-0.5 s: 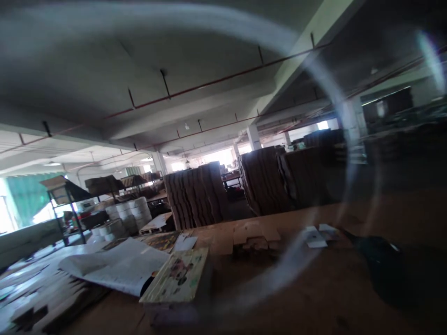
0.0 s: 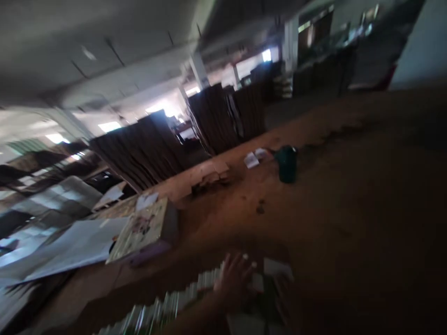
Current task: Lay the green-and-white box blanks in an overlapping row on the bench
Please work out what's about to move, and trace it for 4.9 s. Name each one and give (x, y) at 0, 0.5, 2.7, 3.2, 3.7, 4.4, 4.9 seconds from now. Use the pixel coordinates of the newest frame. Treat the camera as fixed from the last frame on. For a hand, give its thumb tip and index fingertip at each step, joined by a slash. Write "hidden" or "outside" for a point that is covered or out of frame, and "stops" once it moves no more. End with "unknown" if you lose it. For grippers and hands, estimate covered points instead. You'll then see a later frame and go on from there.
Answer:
green-and-white box blank: (267, 296) (273, 317) hidden hidden hidden hidden hidden
left hand: (257, 291)/(257, 266) (268, 300)/(266, 263) unknown

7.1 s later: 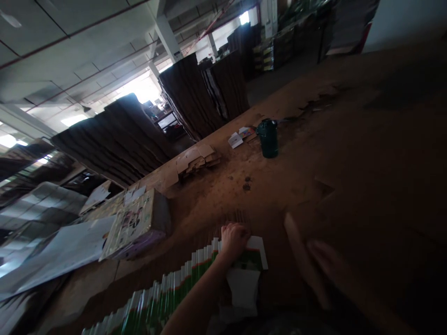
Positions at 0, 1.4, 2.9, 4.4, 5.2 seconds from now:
left hand: (246, 234)/(248, 238) (247, 234)/(243, 230) (247, 229)/(245, 219) (263, 242)/(256, 222) (251, 232)/(253, 236)

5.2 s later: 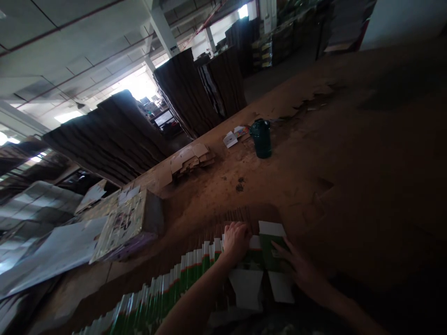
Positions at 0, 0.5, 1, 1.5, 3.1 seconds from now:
left hand: (249, 231)/(250, 235) (264, 244)/(260, 225) (251, 222)/(251, 213) (260, 230)/(263, 232) (263, 258)/(256, 232)
right hand: (280, 258)/(274, 243) (284, 265)/(277, 243) (276, 264)/(264, 246) (342, 245)/(337, 238) (314, 249)/(312, 238)

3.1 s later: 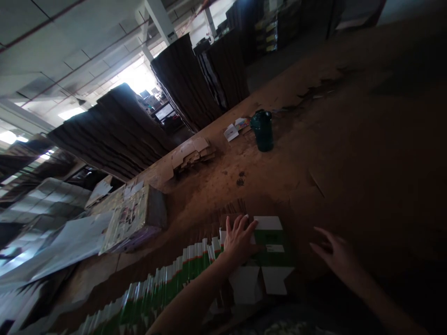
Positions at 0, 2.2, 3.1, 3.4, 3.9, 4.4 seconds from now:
right hand: (317, 240)/(315, 230) (280, 275)/(269, 265) (273, 264)/(269, 241) (278, 263)/(271, 243) (317, 254)/(307, 236) (334, 234)/(330, 228)

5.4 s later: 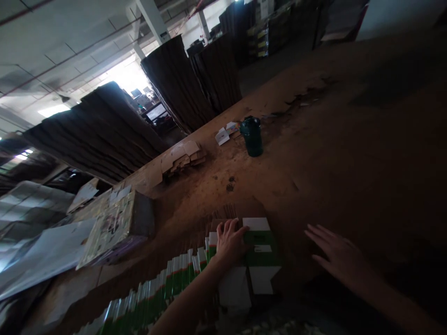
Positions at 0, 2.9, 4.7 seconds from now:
left hand: (252, 247)/(249, 228) (239, 231)/(241, 232) (241, 226)/(244, 229)
right hand: (312, 247)/(300, 229) (285, 242)/(278, 232) (263, 246)/(263, 235)

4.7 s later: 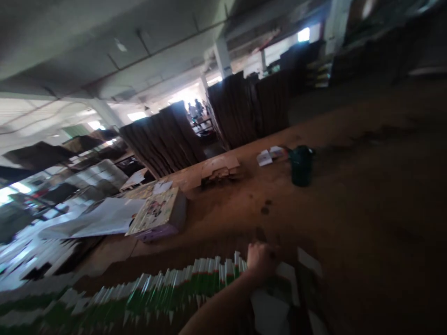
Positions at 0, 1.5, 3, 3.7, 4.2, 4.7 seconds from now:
green-and-white box blank: hidden hidden hidden (276, 286) (288, 298) (284, 298)
left hand: (279, 256)/(281, 260) (293, 277)/(295, 252) (297, 281)/(295, 257) (281, 255)/(277, 247) (273, 257)/(277, 262) (282, 270)/(282, 254)
right hand: (303, 291)/(304, 277) outside/(372, 302) (320, 308)/(312, 293) (318, 303)/(324, 321) (310, 296)/(303, 277) (292, 302)/(292, 280)

